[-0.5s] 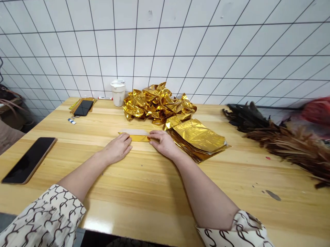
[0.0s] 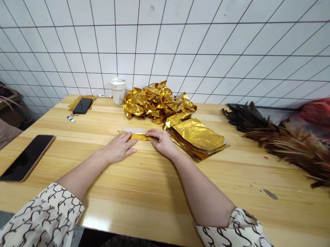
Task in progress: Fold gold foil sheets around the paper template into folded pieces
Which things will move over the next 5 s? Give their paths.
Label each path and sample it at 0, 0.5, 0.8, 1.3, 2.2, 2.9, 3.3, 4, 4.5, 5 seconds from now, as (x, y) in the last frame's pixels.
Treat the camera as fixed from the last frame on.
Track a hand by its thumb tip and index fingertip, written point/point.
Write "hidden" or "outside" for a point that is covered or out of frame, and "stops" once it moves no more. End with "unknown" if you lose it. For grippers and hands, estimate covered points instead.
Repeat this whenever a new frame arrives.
left hand: (135, 150)/(137, 141) (135, 150)/(137, 140) (135, 150)/(137, 140) (136, 150)/(139, 140) (137, 151)/(141, 140) (137, 150)/(140, 141) (137, 150)/(140, 141) (123, 134)/(127, 136) (125, 135)/(127, 137) (125, 136)/(126, 139)
right hand: (151, 140)/(142, 136) (148, 138)/(141, 137) (149, 141)/(142, 136) (149, 137)/(142, 136) (144, 132)/(144, 132) (142, 132)/(144, 131) (144, 133)/(143, 131) (139, 137)/(137, 137) (140, 135)/(141, 134) (142, 135)/(140, 134)

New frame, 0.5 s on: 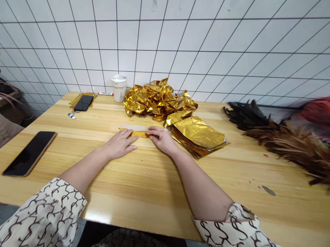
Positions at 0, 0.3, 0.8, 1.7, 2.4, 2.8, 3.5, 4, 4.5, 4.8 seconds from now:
left hand: (136, 147)/(138, 137) (136, 147)/(138, 137) (137, 147)/(140, 137) (138, 148)/(141, 137) (137, 148)/(141, 138) (138, 148)/(141, 138) (124, 131)/(128, 133) (126, 132)/(128, 135) (126, 133)/(127, 136) (127, 135)/(128, 137)
right hand: (149, 136)/(142, 134) (150, 138)/(143, 134) (150, 135)/(143, 134) (145, 130)/(145, 129) (143, 129)/(145, 128) (145, 130)/(144, 129) (140, 134)/(138, 135) (141, 132)/(142, 132) (143, 132)/(141, 132) (141, 136)/(140, 135)

